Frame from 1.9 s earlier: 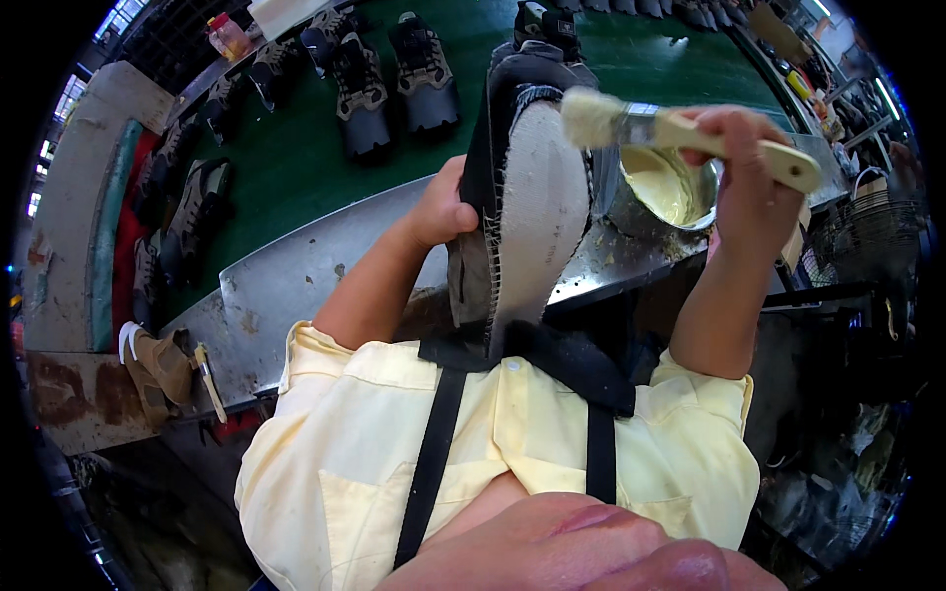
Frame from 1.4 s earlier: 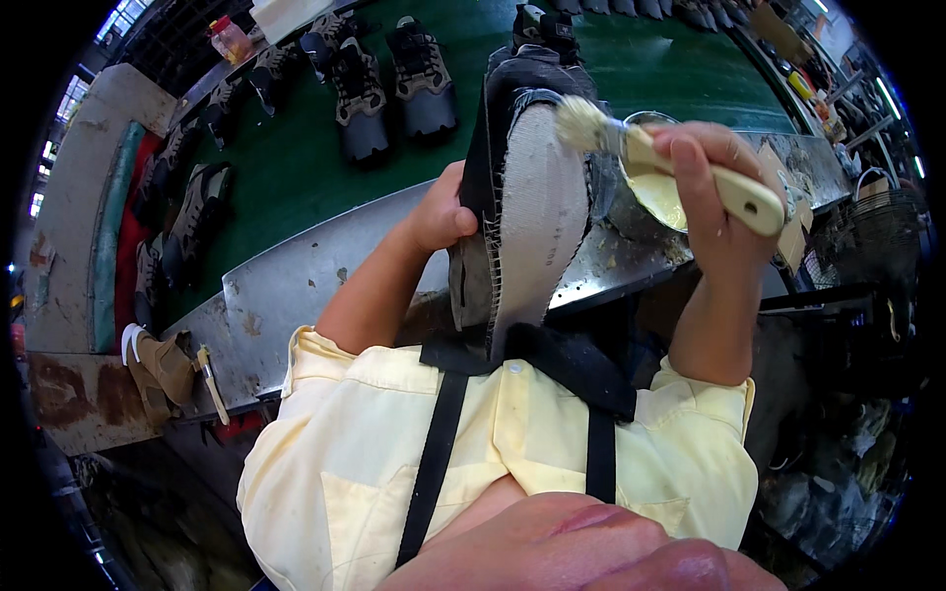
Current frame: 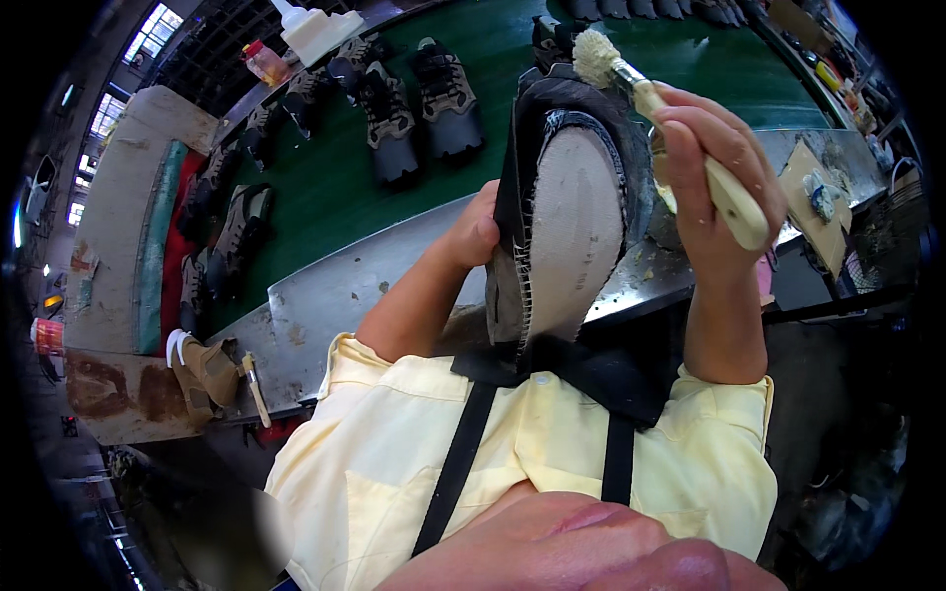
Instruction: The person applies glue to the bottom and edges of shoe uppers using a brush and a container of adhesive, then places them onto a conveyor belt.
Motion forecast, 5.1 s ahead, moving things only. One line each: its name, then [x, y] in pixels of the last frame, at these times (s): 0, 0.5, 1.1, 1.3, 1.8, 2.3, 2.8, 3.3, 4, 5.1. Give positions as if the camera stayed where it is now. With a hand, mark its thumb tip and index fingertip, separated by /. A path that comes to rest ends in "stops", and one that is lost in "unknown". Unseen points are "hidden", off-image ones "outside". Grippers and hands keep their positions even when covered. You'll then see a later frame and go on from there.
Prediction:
wooden-handled glue brush: [668, 130] [647, 149] [612, 187] [680, 121] [757, 202] [661, 106] [732, 254] [718, 274] [726, 275] [739, 181]
black and tan shoe upper: [565, 219] [570, 220] [585, 222] [601, 216] [592, 210] [576, 221] [514, 214] [275, 160] hidden hidden
black and tan shoe upper: [389, 126] [389, 126] [389, 126] [389, 126] [389, 126] [389, 126] [389, 126] [389, 126] [367, 109] [343, 111]
left hand: [481, 238]/[564, 167] [452, 197]/[563, 143] [451, 189]/[560, 140] [474, 186]/[575, 137] [480, 198]/[566, 152] [497, 216]/[575, 188] [514, 241]/[527, 163] [242, 189]/[259, 175] [395, 139]/[362, 148] [340, 126]/[321, 105]
right hand: [658, 125]/[670, 109] [683, 175]/[650, 155] [644, 214]/[621, 185] [665, 107]/[666, 75] [765, 174]/[757, 173] [694, 91]/[666, 84] [792, 262]/[762, 260] [760, 263]/[741, 268] [753, 264]/[732, 267] [750, 160]/[742, 172]

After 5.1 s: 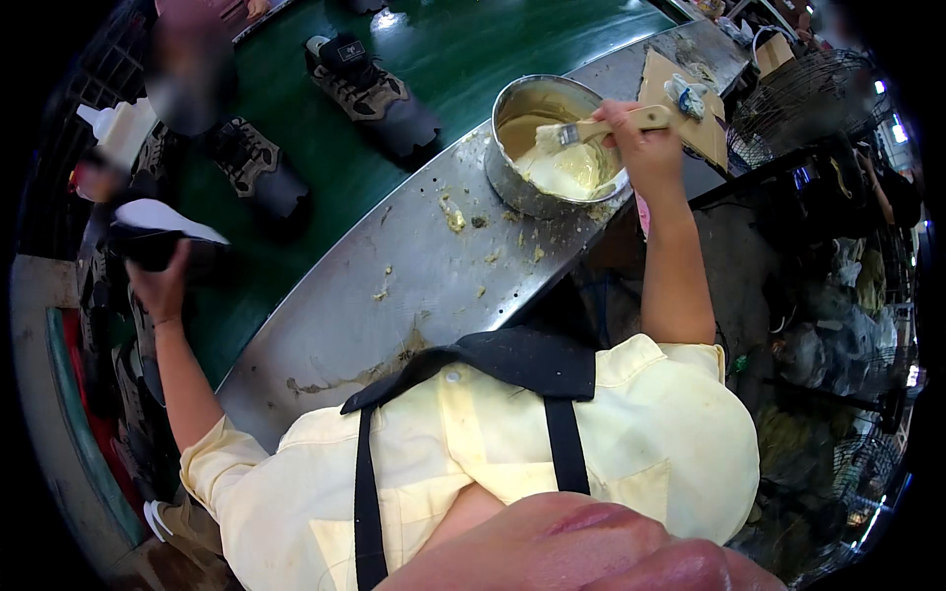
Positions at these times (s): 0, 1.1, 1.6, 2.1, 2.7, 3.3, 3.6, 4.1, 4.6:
wooden-handled glue brush: [599, 129] [490, 154] [496, 136] [510, 141] [509, 81] [563, 106] [527, 126] [554, 95] [525, 175]
black and tan shoe upper: [166, 236] [406, 276] [404, 296] [406, 273] [441, 279] [430, 272] [444, 285] [423, 271] [428, 271]
left hand: [173, 245]/[146, 230] [321, 315]/[383, 219] [335, 360]/[381, 218] [359, 329]/[359, 201] [410, 329]/[411, 193] [373, 338]/[408, 188] [380, 364]/[428, 190] [352, 358]/[420, 192] [309, 306]/[410, 181]
right hand: [606, 104]/[598, 117] [540, 79]/[501, 127] [537, 83]/[505, 115] [561, 135]/[527, 138] [517, 52]/[496, 50] [612, 64]/[581, 73] [565, 100]/[543, 86] [562, 93]/[553, 74] [546, 192]/[543, 163]

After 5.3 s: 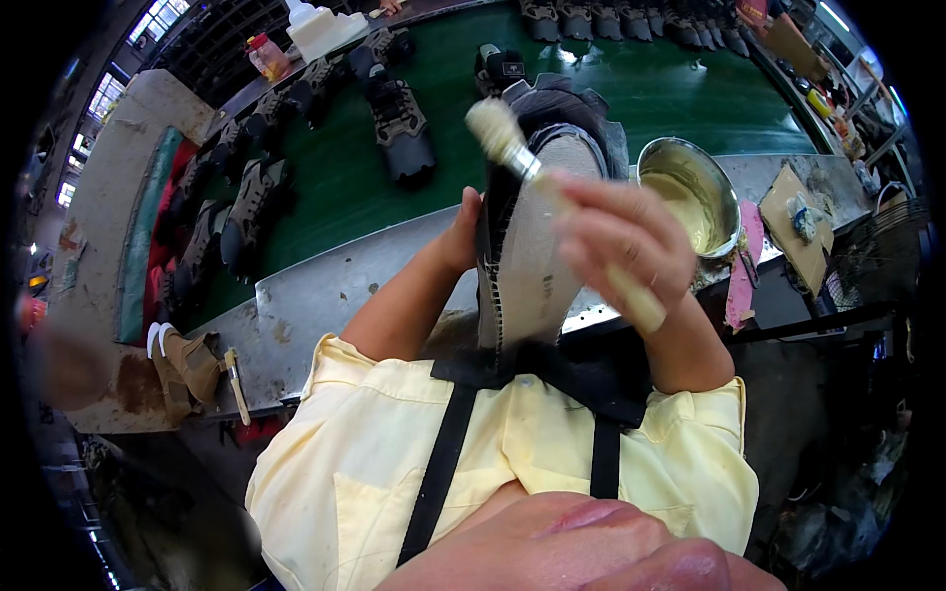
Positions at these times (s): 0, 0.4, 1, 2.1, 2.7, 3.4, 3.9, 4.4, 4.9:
wooden-handled glue brush: [562, 210] [548, 259] [659, 158] [747, 207] [701, 223] [731, 223] [743, 248] [724, 237] [731, 248]
black and tan shoe upper: [540, 222] [548, 220] [585, 221] [576, 214] [466, 165] [446, 190] [297, 209] [293, 162] hidden
black and tan shoe upper: [399, 127] [399, 127] [399, 127] [399, 127] [399, 127] [399, 127] [399, 127] [399, 127] [408, 101]
left hand: [459, 177]/[553, 171] [474, 166]/[551, 155] [505, 170]/[566, 147] [569, 285]/[569, 153] [536, 200]/[498, 84] [536, 231]/[492, 117] [273, 168]/[284, 160] [274, 167]/[295, 157] [408, 137]/[361, 137]
right hand: [566, 243]/[570, 217] [559, 282]/[562, 262] [660, 168]/[668, 153] [797, 253]/[773, 224] [758, 284]/[733, 245] [746, 259]/[742, 234] [763, 262]/[752, 242] [740, 258]/[736, 252] [742, 255]/[735, 247]

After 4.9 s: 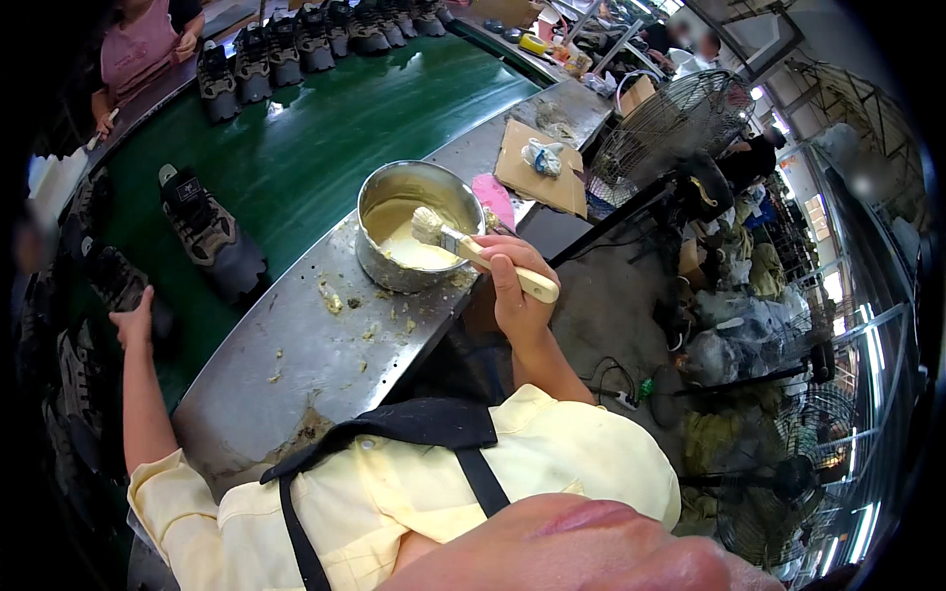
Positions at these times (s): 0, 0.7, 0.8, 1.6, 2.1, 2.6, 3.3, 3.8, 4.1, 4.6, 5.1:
wooden-handled glue brush: [482, 256] [425, 234] [421, 238] [454, 218] [472, 215] [371, 227] [397, 246] [384, 186] [405, 335] [450, 259] [415, 183]
black and tan shoe upper: [126, 288] [159, 289] [158, 284] [206, 379] [294, 379] [295, 362] [288, 359] [297, 356] [294, 352] [308, 334] [333, 324]
left hand: [149, 292]/[113, 314] [135, 312]/[147, 256] [134, 310]/[143, 258] [120, 375]/[143, 339] [241, 358]/[253, 310] [273, 380]/[282, 288] [272, 392]/[274, 293] [273, 380]/[281, 289] [267, 371]/[277, 286] [297, 363]/[283, 282] [316, 348]/[319, 269]
right hand: [496, 256]/[486, 251] [422, 222]/[427, 225] [414, 227]/[422, 230] [463, 192]/[452, 206] [498, 189]/[479, 202] [417, 158]/[383, 195] [425, 196]/[404, 226] [432, 139]/[402, 165] [435, 287]/[411, 310] [472, 234]/[454, 247] [435, 168]/[426, 169]

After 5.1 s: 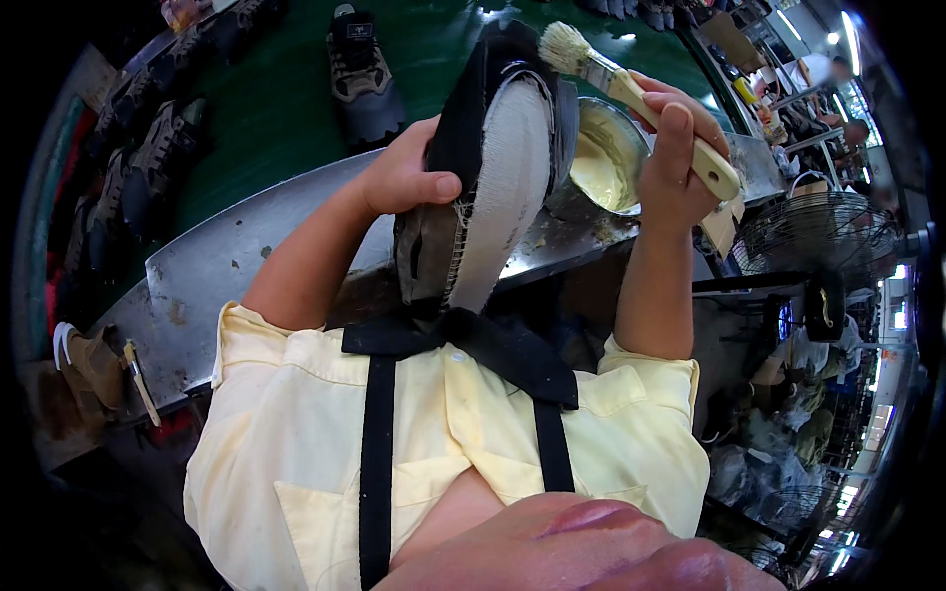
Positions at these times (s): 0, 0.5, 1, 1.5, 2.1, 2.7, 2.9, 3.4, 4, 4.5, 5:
wooden-handled glue brush: [639, 103] [657, 125] [687, 115] [644, 112] [502, 238] [512, 268] [556, 210] [634, 186] [629, 208] [626, 213] [672, 246]
black and tan shoe upper: [485, 180] [508, 197] [502, 188] [487, 197] [447, 168] [443, 164] [445, 176] [465, 164] [265, 117] [215, 101] hidden
black and tan shoe upper: [364, 77] [364, 77] [364, 77] [364, 77] [364, 77] [364, 77] [364, 77] [364, 77] [364, 77] [364, 77] [346, 60]
left hand: [458, 188]/[492, 136] [484, 199]/[515, 144] [452, 209]/[509, 144] [412, 211]/[496, 128] [362, 144]/[476, 106] [361, 152]/[470, 112] [361, 163]/[467, 115] [377, 205]/[472, 120] [173, 106]/[202, 100] [213, 90]/[224, 90] [313, 124]/[352, 104]
right hand: [664, 101]/[653, 99] [681, 115]/[666, 115] [716, 100]/[697, 95] [653, 121]/[656, 102] [528, 272]/[515, 241] [540, 309]/[524, 277] [605, 241]/[587, 218] [704, 233]/[665, 201] [670, 210]/[647, 207] [651, 219]/[635, 211] [700, 250]/[680, 244]

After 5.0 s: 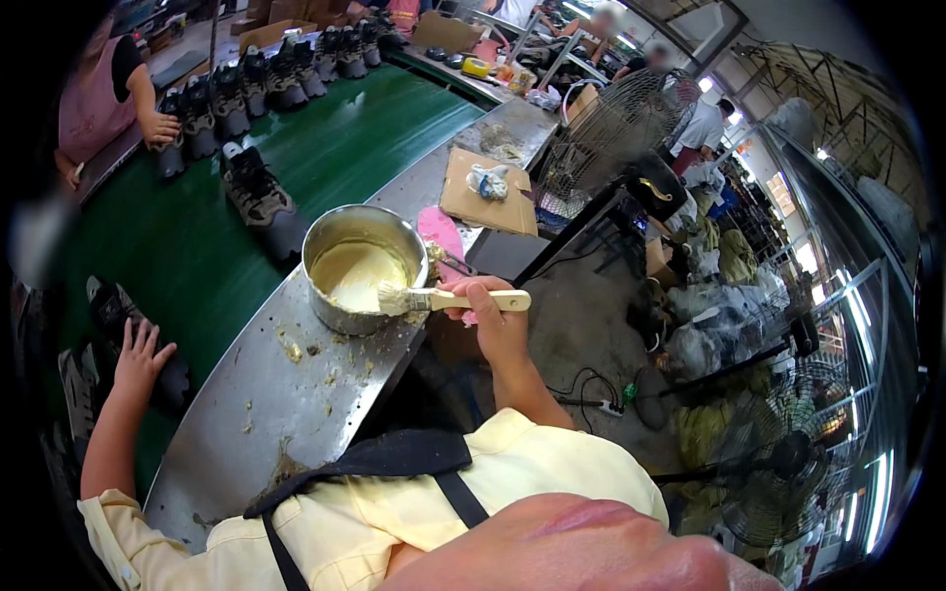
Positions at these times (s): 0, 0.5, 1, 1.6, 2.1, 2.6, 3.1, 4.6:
wooden-handled glue brush: [451, 300] [452, 290] [431, 277] [447, 280] [405, 263] [404, 241] [407, 251] [366, 267]
black and tan shoe upper: [136, 340] [147, 331] [139, 299] [169, 401] [304, 509] [276, 491] [226, 474] [236, 464]
left hand: [154, 377]/[168, 343] [165, 381]/[163, 296] [144, 346]/[137, 280] [95, 417]/[115, 382] [196, 423]/[195, 363] [204, 422]/[201, 348] [237, 423]/[233, 349] [255, 430]/[244, 345]
right hand: [475, 285]/[457, 292] [475, 275]/[459, 281] [452, 261]/[438, 271] [463, 267]/[448, 270] [398, 244]/[398, 251] [404, 214]/[399, 225] [420, 216]/[413, 234] [401, 210]/[378, 236]

